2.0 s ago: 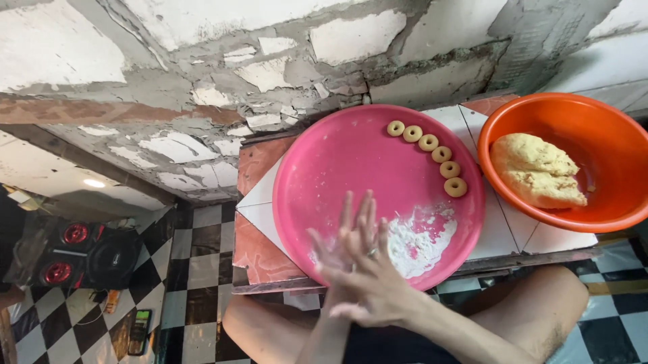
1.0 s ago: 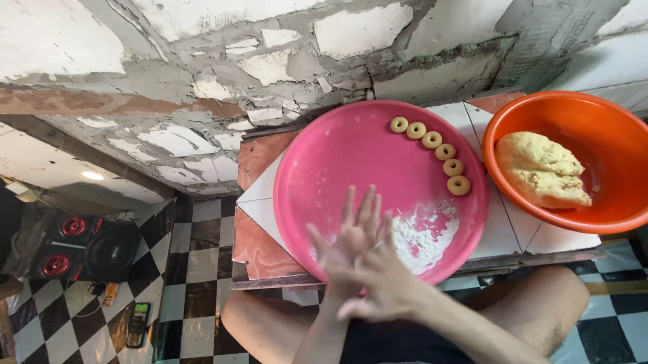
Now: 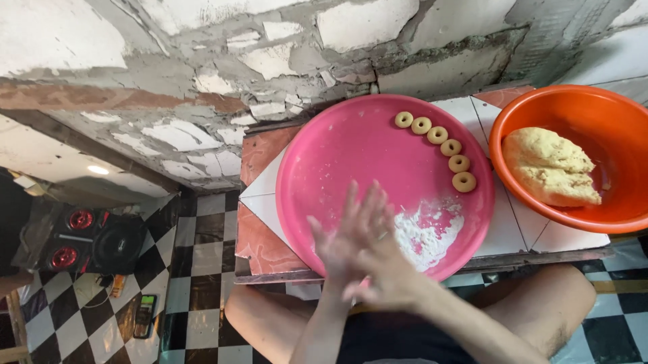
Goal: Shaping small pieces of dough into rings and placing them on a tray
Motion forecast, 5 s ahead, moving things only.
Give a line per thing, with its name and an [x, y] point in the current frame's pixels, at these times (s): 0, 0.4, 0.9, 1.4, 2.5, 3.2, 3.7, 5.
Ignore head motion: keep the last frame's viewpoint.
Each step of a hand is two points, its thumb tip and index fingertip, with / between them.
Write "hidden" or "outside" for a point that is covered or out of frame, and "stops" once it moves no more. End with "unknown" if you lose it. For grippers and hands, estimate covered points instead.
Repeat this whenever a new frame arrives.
small piece of dough: hidden hidden hidden hidden [374, 224] [365, 238] [363, 244] [364, 243]
left hand: [337, 247]/[338, 206] [312, 223]/[360, 188] [313, 228]/[366, 200] [308, 222]/[355, 188] [322, 213]/[363, 186] [349, 213]/[369, 206] [348, 216]/[359, 239] [348, 216]/[356, 237]
right hand: [345, 287]/[327, 239] [339, 308]/[317, 256] [343, 273]/[332, 217] [335, 300]/[318, 244] [371, 240]/[375, 214] [368, 243]/[369, 238] [369, 253]/[367, 244] [370, 264]/[367, 256]

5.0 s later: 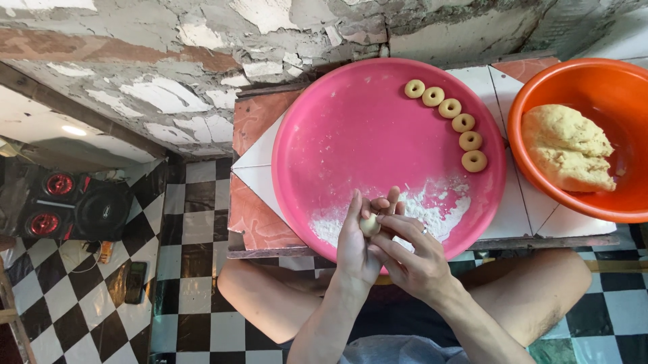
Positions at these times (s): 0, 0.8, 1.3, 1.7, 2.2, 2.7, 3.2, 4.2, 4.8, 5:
small piece of dough: [370, 224] [368, 222] [367, 221] [367, 222] [366, 223] [365, 225] [363, 222] [374, 226] [377, 235] [377, 237]
left hand: [353, 195]/[361, 218] [352, 194]/[362, 215] [351, 195]/[362, 213] [350, 197]/[361, 214] [350, 196]/[360, 214] [349, 196]/[360, 217] [345, 197]/[362, 214] [346, 207]/[380, 208] [345, 224]/[387, 214] [345, 225]/[385, 215]
right hand: [374, 247]/[373, 238] [379, 252]/[372, 236] [378, 250]/[371, 233] [379, 251]/[372, 230] [381, 251]/[371, 233] [382, 248]/[374, 227] [381, 250]/[372, 226] [379, 245]/[377, 223] [385, 256]/[379, 229] [387, 258]/[382, 228]

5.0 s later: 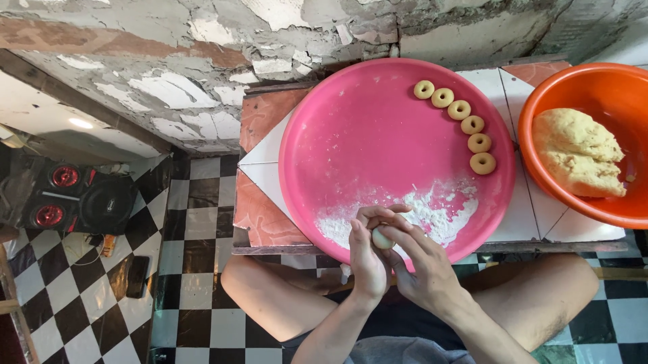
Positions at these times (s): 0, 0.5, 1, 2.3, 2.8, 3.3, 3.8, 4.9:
left hand: [350, 225]/[391, 216] [366, 207]/[382, 206] [366, 224]/[389, 172] [334, 214]/[389, 185] [322, 202]/[375, 171] [387, 217]/[387, 167] [299, 186]/[282, 171] [294, 192]/[280, 172]
right hand: [390, 259]/[386, 229] [383, 247]/[389, 211] [368, 288]/[352, 223] [350, 292]/[332, 236] [362, 271]/[354, 212] [398, 200]/[383, 203] [366, 163]/[363, 148] [370, 143]/[371, 114]

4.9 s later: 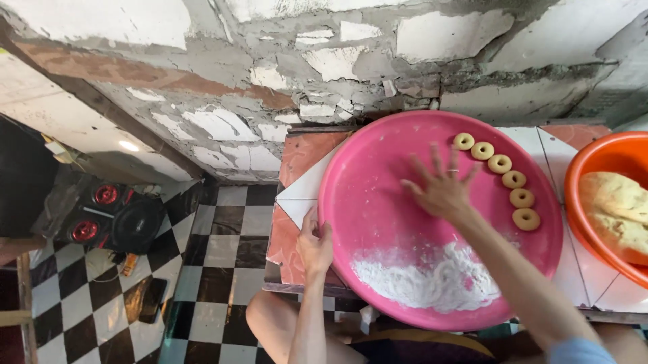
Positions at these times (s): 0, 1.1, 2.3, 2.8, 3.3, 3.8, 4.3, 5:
left hand: [328, 227]/[316, 207] [329, 227]/[318, 212] [339, 218]/[314, 207] [393, 231]/[437, 204] [377, 224]/[423, 195] [386, 232]/[445, 208] [376, 225]/[430, 200] [381, 230]/[439, 204]
right hand: [406, 186]/[408, 159] [399, 230]/[399, 197] [439, 239]/[437, 228] [433, 252]/[429, 201] [411, 300]/[399, 237] [407, 285]/[412, 225] [405, 293]/[405, 233] [399, 284]/[401, 228]

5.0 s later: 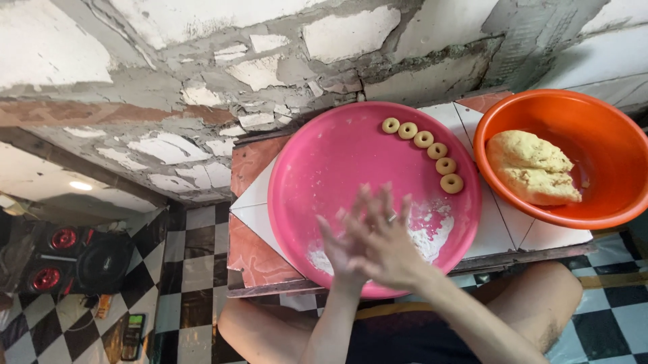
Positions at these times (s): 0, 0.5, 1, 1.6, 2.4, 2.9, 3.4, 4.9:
left hand: [319, 219]/[367, 185] [314, 227]/[355, 188] [310, 231]/[341, 192] [311, 208]/[360, 167] [335, 197]/[386, 170] [327, 189]/[375, 170] [330, 190]/[374, 170] [325, 208]/[369, 171]
right hand: [342, 265]/[334, 214] [328, 294]/[315, 241] [315, 299]/[298, 245] [336, 268]/[329, 209] [364, 219]/[361, 183] [370, 248]/[369, 208] [379, 238]/[365, 221] [383, 241]/[390, 215]

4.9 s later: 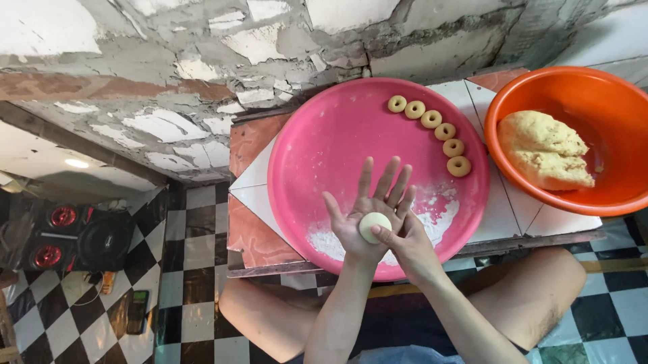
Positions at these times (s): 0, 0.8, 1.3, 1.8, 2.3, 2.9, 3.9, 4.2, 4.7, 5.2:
small piece of dough: [375, 227] [376, 234] [377, 230] [374, 232] [375, 234] [379, 217] [369, 233] [372, 234] [361, 229] [383, 224]
left hand: [319, 198]/[366, 160] [317, 203]/[369, 164] [318, 204]/[369, 164] [316, 204]/[365, 166] [316, 207]/[368, 167] [322, 198]/[364, 170] [313, 212]/[361, 175] [316, 212]/[364, 177] [304, 211]/[349, 166] [385, 255]/[386, 184]
right hand: [379, 232]/[388, 205] [371, 231]/[378, 225] [363, 239]/[375, 223] [373, 226]/[381, 234] [366, 237]/[379, 210] [371, 229]/[378, 220] [364, 238]/[372, 217] [368, 230]/[373, 219] [370, 226]/[390, 205] [375, 226]/[391, 199]

